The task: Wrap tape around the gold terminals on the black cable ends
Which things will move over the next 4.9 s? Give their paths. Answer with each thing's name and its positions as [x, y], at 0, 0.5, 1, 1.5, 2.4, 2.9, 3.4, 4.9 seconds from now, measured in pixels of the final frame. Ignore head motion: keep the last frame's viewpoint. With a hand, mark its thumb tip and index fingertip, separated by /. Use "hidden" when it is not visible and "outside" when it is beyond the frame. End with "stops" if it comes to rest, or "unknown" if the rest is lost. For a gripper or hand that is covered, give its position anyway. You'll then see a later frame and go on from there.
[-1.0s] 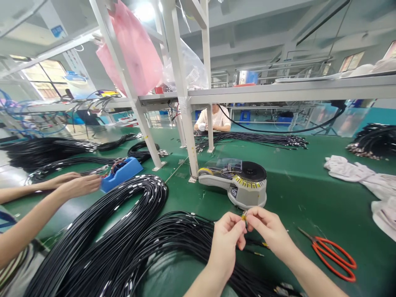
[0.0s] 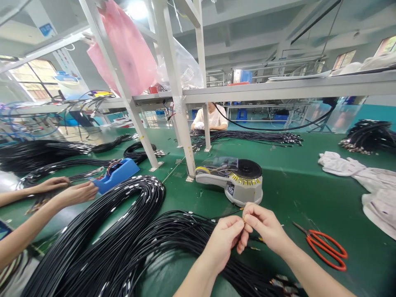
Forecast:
black cable with metal terminal: hidden [250, 238] [268, 240] [237, 211] [245, 217] [245, 216] [239, 214] [238, 213]
piece of yellow tape: hidden hidden hidden hidden hidden [263, 173] [247, 215] [238, 214]
left hand: [246, 222]/[251, 231] [251, 244]/[254, 238] [262, 243]/[266, 250] [241, 218]/[242, 220] [248, 221]/[249, 225] [247, 221]/[249, 225] [243, 218]/[242, 222] [238, 213]/[238, 218]
right hand: [245, 213]/[249, 223] [267, 201]/[261, 193] [269, 199]/[264, 200] [268, 178]/[265, 182] [268, 171]/[269, 178] [266, 169]/[269, 172] [250, 208]/[254, 222] [240, 214]/[244, 227]

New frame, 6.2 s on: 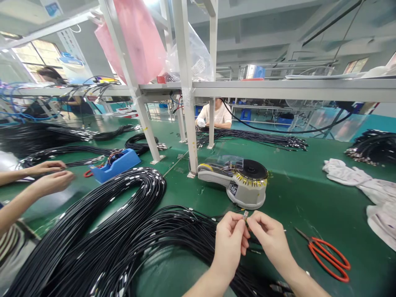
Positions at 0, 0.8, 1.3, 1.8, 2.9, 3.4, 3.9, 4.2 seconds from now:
black cable with metal terminal: [245, 216] [245, 215] [240, 215] [242, 213] [247, 224] [253, 227] hidden hidden
left hand: [244, 217]/[244, 222] [244, 217]/[245, 222] [238, 212]/[238, 223] [245, 219]/[240, 220] [251, 221]/[251, 236] [254, 233]/[253, 237] [252, 233]/[250, 235] [249, 229]/[248, 230]
right hand: [247, 218]/[253, 234] [247, 217]/[250, 231] [243, 217]/[245, 231] [251, 216]/[247, 215] [250, 220]/[248, 223] [253, 219]/[255, 227] [265, 160]/[265, 165] [265, 159]/[267, 163]

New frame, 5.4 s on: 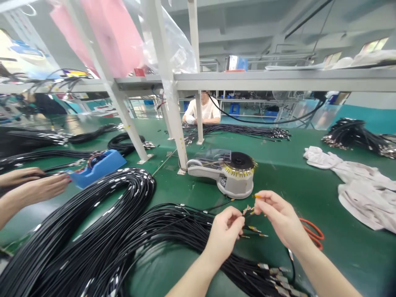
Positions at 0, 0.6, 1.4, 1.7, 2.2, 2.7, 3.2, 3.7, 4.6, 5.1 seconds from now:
black cable with metal terminal: [246, 211] [235, 206] [230, 207] [230, 206] [227, 200] [228, 200] [227, 201] [220, 201] [224, 200] [229, 204]
piece of yellow tape: [258, 196] [237, 190] [234, 196] [235, 194] [229, 201] [228, 203] [228, 202] [222, 203] [226, 202] [229, 205]
left hand: [244, 220]/[246, 225] [235, 207]/[234, 210] [232, 208]/[231, 218] [232, 209]/[234, 215] [230, 202]/[231, 203] [231, 204]/[232, 204] [229, 203]/[232, 207] [218, 199]/[222, 206] [228, 203]/[225, 208] [231, 206]/[231, 214]
right hand: [258, 200]/[255, 196] [238, 195]/[238, 190] [231, 201]/[235, 197] [232, 199]/[236, 194] [232, 199]/[233, 203] [230, 201]/[233, 206] [229, 203]/[232, 209] [231, 198]/[226, 196] [235, 195]/[232, 198] [231, 201]/[233, 210]

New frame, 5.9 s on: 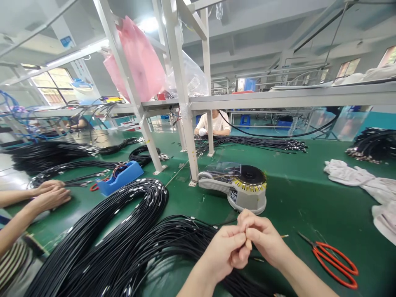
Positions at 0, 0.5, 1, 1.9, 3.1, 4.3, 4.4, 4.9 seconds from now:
black cable with metal terminal: hidden hidden hidden [261, 261] [235, 219] [239, 219] [238, 218] [232, 213]
piece of yellow tape: hidden hidden [263, 170] [265, 238] [241, 192] [238, 202] [238, 203] [242, 200]
left hand: [248, 229]/[249, 246] [237, 237]/[243, 244] [258, 271]/[259, 265] [263, 288]/[259, 284] [235, 222]/[233, 232] [235, 217]/[233, 228] [234, 217]/[232, 228] [232, 215]/[232, 219]
right hand: [246, 227]/[243, 230] [277, 181]/[273, 185] [261, 166]/[263, 170] [280, 274]/[262, 237] [239, 209]/[238, 193] [240, 219]/[237, 202] [238, 219]/[236, 203] [241, 211]/[241, 199]

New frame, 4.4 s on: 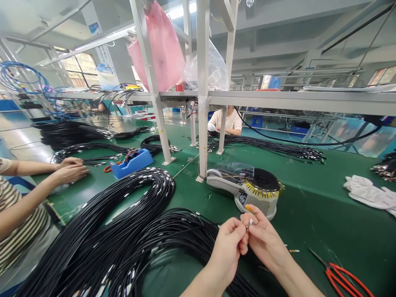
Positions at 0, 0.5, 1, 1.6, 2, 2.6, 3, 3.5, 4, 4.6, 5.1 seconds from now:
black cable with metal terminal: [249, 224] [243, 217] [244, 219] [241, 217] [242, 218] [244, 218] [239, 218] [241, 218] [244, 219] [245, 222] [249, 226]
piece of yellow tape: [250, 208] [255, 205] [262, 204] [243, 221] [244, 222] [244, 221] [241, 220] [245, 222] [244, 222] [245, 224] hidden
left hand: [246, 222]/[242, 233] [243, 220]/[243, 223] [246, 223]/[244, 227] [243, 220]/[240, 224] [245, 221]/[242, 225] [246, 222]/[245, 227] [242, 219]/[238, 231] [244, 221]/[239, 230] [246, 223]/[243, 228] [247, 224]/[248, 234] [248, 223]/[248, 237]
right hand: [250, 225]/[248, 208] [253, 217]/[254, 204] [254, 217]/[259, 207] [247, 221]/[245, 221] [246, 220]/[245, 223] [246, 220]/[245, 223] [243, 220]/[239, 227] [248, 219]/[241, 218] [247, 218]/[246, 225] [248, 218]/[245, 218] [251, 225]/[250, 228]

